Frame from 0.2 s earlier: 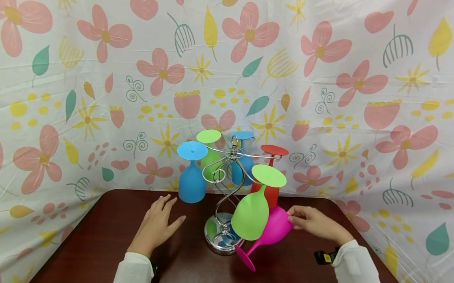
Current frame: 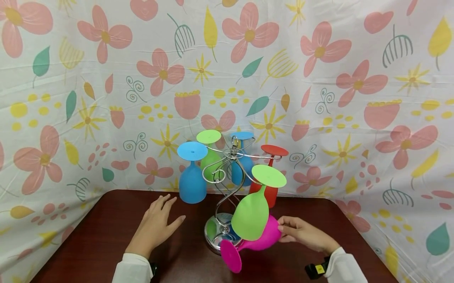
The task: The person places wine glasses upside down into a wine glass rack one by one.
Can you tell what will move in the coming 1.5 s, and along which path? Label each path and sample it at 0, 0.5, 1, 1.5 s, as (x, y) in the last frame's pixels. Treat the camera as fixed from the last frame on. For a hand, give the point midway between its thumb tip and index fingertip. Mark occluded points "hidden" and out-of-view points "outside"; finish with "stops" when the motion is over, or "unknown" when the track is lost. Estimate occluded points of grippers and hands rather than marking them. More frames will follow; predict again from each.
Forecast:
pink plastic wine glass: (255, 239) (234, 248) (225, 246) (220, 248)
left hand: (187, 207) (190, 218) (219, 231) (232, 237)
right hand: (284, 229) (260, 240) (242, 247) (235, 251)

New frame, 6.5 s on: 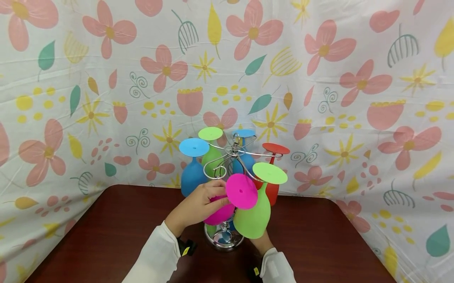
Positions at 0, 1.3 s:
pink plastic wine glass: (226, 205) (214, 194)
left hand: (241, 198) (226, 175)

